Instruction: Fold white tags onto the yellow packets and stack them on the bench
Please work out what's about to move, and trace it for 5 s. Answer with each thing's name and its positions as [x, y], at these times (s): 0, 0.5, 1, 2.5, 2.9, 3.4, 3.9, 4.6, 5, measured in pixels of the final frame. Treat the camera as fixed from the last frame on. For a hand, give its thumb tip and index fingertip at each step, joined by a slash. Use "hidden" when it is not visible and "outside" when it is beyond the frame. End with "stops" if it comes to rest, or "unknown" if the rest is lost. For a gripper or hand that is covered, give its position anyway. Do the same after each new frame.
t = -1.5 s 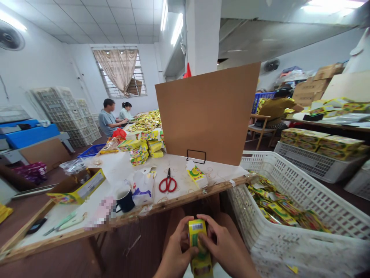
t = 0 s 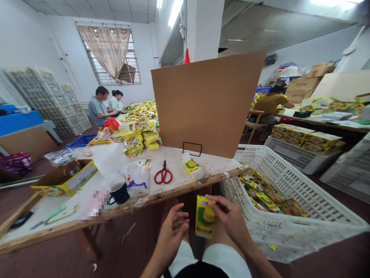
yellow carton with white flap: [205, 216] [190, 239] hidden hidden hidden hidden hidden hidden hidden
yellow carton with white flap: [192, 165] [192, 165] [192, 165] [188, 226] [192, 224] [196, 237] [193, 235] [196, 241] [269, 176]
left hand: [189, 222]/[184, 205] [185, 218]/[189, 213] [187, 218]/[188, 213] [185, 216]/[190, 214] [191, 224]/[182, 202] [195, 234]/[190, 208] [194, 231]/[191, 209] [194, 231]/[189, 209] [193, 228]/[186, 205]
right hand: [210, 202]/[206, 196] [192, 214]/[184, 213] [204, 175]/[205, 167] [191, 215]/[189, 215] [200, 218]/[199, 203] [203, 215]/[197, 206] [199, 222]/[195, 209] [197, 217]/[193, 213] [217, 171]/[219, 165]

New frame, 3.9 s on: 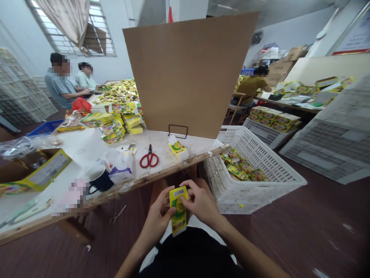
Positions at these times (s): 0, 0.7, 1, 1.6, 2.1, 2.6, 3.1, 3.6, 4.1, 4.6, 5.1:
yellow carton with white flap: [179, 210] [181, 215] [245, 151] hidden hidden hidden hidden hidden hidden hidden hidden
yellow carton with white flap: [177, 148] [177, 148] [177, 148] [176, 152] [167, 200] [172, 204] [173, 203] [178, 213] stops
left hand: [179, 207]/[176, 188] [178, 207]/[174, 188] [178, 205]/[172, 185] [165, 194]/[170, 187] [163, 192]/[174, 194] [169, 195]/[174, 192] [173, 203]/[167, 184] [178, 210]/[168, 187] [178, 207]/[174, 190] stops
right hand: [183, 199]/[180, 188] [182, 195]/[178, 191] [201, 151]/[203, 145] [176, 165]/[176, 169] [169, 206]/[169, 180] [174, 194]/[171, 196] [180, 195]/[177, 183] [182, 190]/[181, 186] [181, 200]/[178, 189] [181, 200]/[177, 189] [180, 191]/[176, 189]

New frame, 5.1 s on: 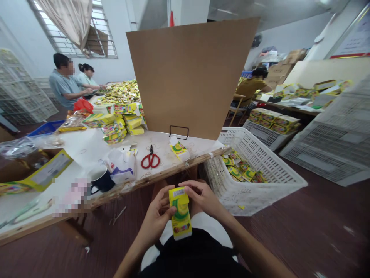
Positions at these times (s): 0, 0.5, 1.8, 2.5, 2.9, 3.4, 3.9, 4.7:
yellow carton with white flap: [180, 212] [193, 190] hidden hidden hidden hidden hidden hidden
yellow carton with white flap: [178, 148] [178, 148] [168, 202] [167, 208] [168, 205] [179, 203] [183, 215] [179, 211]
left hand: [180, 206]/[176, 188] [172, 197]/[172, 187] [162, 191]/[175, 190] [170, 200]/[178, 195] [169, 197]/[174, 191] [177, 203]/[169, 182] [182, 212]/[179, 192] [180, 209]/[177, 190]
right hand: [183, 192]/[179, 189] [199, 178]/[199, 181] [170, 209]/[167, 188] [174, 195]/[177, 198] [175, 197]/[175, 180] [184, 193]/[183, 178] [190, 192]/[183, 190] [183, 201]/[181, 190]

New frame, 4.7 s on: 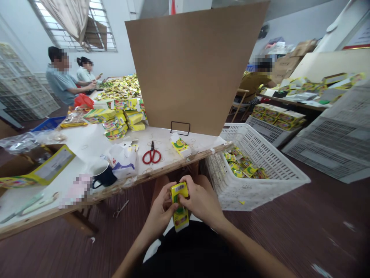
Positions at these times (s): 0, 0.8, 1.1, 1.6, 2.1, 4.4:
yellow carton with white flap: [180, 205] [253, 146] hidden hidden hidden hidden
yellow carton with white flap: [180, 144] [180, 144] [179, 147] [170, 188] [178, 196] [188, 186]
left hand: [181, 204]/[178, 185] [184, 201]/[174, 180] [177, 201]/[174, 184] [161, 182]/[178, 186] [176, 193]/[179, 189] [180, 197]/[171, 178]
right hand: [184, 196]/[182, 185] [205, 150]/[210, 141] [178, 153]/[180, 148] [168, 216]/[167, 219] [181, 188]/[180, 179] [200, 172]/[196, 169]

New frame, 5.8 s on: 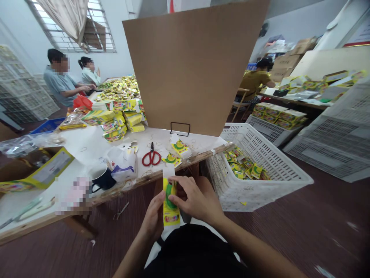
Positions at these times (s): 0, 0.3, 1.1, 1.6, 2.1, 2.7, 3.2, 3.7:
yellow carton with white flap: [171, 200] [171, 198] [182, 206] [184, 205] [181, 207] [181, 208] [180, 209] [199, 177]
left hand: [168, 192]/[176, 188] [168, 193]/[172, 188] [177, 204]/[170, 190] [181, 207]/[171, 183] [180, 204]/[176, 185] [180, 205]/[176, 185] [177, 205]/[173, 186] [164, 191]/[164, 180]
right hand: [171, 198]/[169, 180] [174, 192]/[173, 187] [184, 194]/[180, 183] [185, 187]/[181, 180] [182, 196]/[180, 186] [183, 196]/[180, 185] [182, 189]/[178, 185] [208, 170]/[205, 172]

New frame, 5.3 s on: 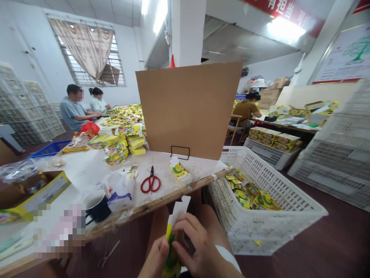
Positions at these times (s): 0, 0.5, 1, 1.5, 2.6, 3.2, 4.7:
yellow carton with white flap: [173, 243] [178, 241] [186, 233] [194, 256] [189, 248] [205, 203] hidden
yellow carton with white flap: [179, 170] [179, 170] [179, 170] [179, 170] [179, 170] [179, 170] [180, 240]
left hand: [166, 239]/[183, 244] [180, 236]/[183, 245] [182, 236]/[170, 213] [192, 254]/[184, 227] [188, 246]/[181, 219] [175, 227]/[173, 216] [175, 230]/[182, 223]
right hand: [177, 245]/[173, 236] [186, 237]/[186, 222] [191, 224]/[191, 215] [197, 229]/[196, 232] [190, 231]/[185, 217] [211, 197]/[209, 199] [180, 233]/[177, 215]

